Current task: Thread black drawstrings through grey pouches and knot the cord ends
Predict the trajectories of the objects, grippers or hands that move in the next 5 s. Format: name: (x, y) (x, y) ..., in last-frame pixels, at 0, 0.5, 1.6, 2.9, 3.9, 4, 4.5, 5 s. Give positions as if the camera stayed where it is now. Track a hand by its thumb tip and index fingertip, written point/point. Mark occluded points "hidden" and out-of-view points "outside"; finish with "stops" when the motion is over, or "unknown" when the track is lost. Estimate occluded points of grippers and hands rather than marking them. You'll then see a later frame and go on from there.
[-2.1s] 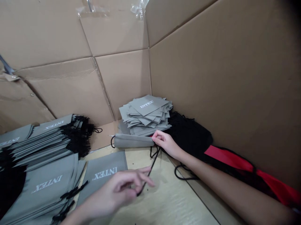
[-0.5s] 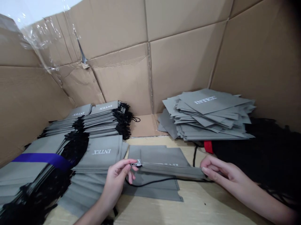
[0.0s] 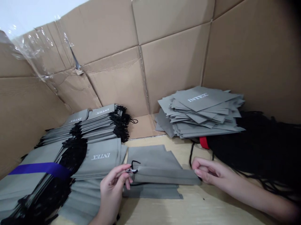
grey INTEX pouch: (167, 174) (163, 181) (158, 172) (154, 174) (151, 167) (150, 168) (145, 164) (144, 161)
black drawstring: (135, 167) (138, 168) (197, 172) (191, 178) (178, 164) (179, 165) (183, 169) (179, 172)
thin metal threading rod: (165, 170) (161, 177) hidden (195, 162) (199, 153) (197, 153) (200, 148) (210, 158)
left hand: (130, 171)/(130, 165) (130, 180)/(130, 176) (145, 186)/(137, 189) (135, 180)/(130, 195) (128, 171)/(121, 183) (127, 171)/(121, 182) (123, 167)/(118, 178) (123, 165)/(122, 172)
right hand: (193, 170)/(201, 178) (194, 178)/(200, 184) (201, 191)/(195, 187) (205, 156)/(206, 170) (216, 142)/(217, 155) (218, 142)/(219, 155) (225, 138)/(226, 150) unknown

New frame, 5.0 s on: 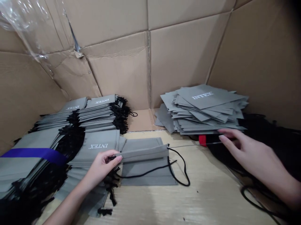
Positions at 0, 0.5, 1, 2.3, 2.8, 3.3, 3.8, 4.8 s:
grey INTEX pouch: (143, 154) (146, 156) (145, 154) (152, 155) (149, 161) (146, 161) (146, 160) (148, 158)
black drawstring: (177, 166) (173, 170) (170, 167) (170, 168) (183, 168) (175, 164) (183, 181) (181, 181)
thin metal threading rod: (209, 155) (223, 169) (221, 169) (240, 175) (228, 162) (228, 154) (228, 173) (223, 175)
left hand: (122, 156)/(121, 163) (126, 160)/(124, 164) (122, 153)/(125, 157) (145, 164)/(136, 160) (137, 163)/(126, 167) (132, 161)/(124, 168) (136, 168)/(126, 170) (150, 180)/(163, 172)

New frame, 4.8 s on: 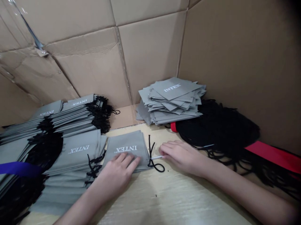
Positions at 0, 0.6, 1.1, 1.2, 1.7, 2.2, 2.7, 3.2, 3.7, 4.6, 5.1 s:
grey INTEX pouch: (126, 150) (133, 156) (134, 158) (133, 157) (133, 156) (130, 154) (132, 153) (137, 159) (137, 157) (140, 155) (141, 152)
black drawstring: (154, 164) (155, 162) (155, 170) (155, 170) (156, 171) (154, 171) (154, 170) (153, 172) (153, 172) (153, 177) (155, 180)
thin metal threading rod: (183, 152) (185, 149) (185, 155) (185, 155) (186, 158) (182, 162) (181, 162) (183, 163) (182, 165) (187, 167) (194, 173)
left hand: (128, 170)/(140, 160) (137, 160)/(137, 165) (138, 162)/(140, 167) (138, 162)/(139, 167) (139, 166)/(140, 167) (136, 165)/(136, 170) (135, 163)/(137, 168) (132, 160)/(134, 171) (133, 162)/(138, 168) (135, 164)/(140, 168) (139, 165)/(143, 165)
right hand: (163, 156)/(164, 158) (169, 154)/(162, 157) (165, 159)/(158, 160) (165, 159)/(158, 160) (164, 161)/(157, 163) (161, 162)/(155, 165) (162, 162)/(154, 163) (162, 164)/(154, 166) (160, 165)/(153, 167) (161, 167)/(153, 168) (163, 171)/(151, 169)

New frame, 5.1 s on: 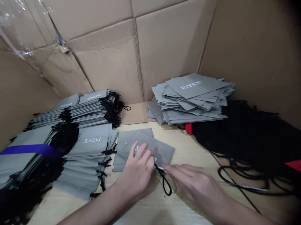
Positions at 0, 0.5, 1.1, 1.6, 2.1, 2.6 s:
grey INTEX pouch: (150, 150) (148, 151) (142, 155) (145, 154) (146, 154) (144, 156)
black drawstring: (165, 181) (164, 180) (169, 177) (167, 176) (167, 183) (171, 177)
thin metal threading rod: (212, 181) (201, 177) hidden hidden hidden (149, 158)
left hand: (148, 163)/(152, 164) (152, 165)/(151, 164) (153, 165)/(150, 167) (153, 162)/(150, 165) (162, 166)/(156, 166) (151, 160)/(151, 164)
right hand: (175, 173)/(161, 169) (167, 167)/(164, 167) (173, 166)/(166, 159) unknown

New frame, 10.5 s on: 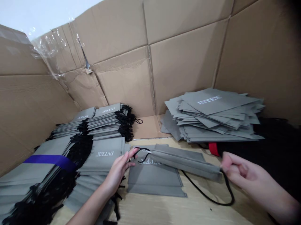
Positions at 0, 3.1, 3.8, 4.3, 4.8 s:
grey INTEX pouch: (186, 162) hidden (186, 165) (184, 169) (181, 172)
black drawstring: (221, 200) (236, 206) (231, 202) (232, 207) (230, 208)
thin metal threading rod: (183, 160) hidden (183, 159) (180, 164) (178, 167)
left hand: (129, 152)/(137, 149) (138, 165)/(139, 171) (115, 146)/(115, 147) (139, 161)/(139, 163) (139, 161)/(140, 164)

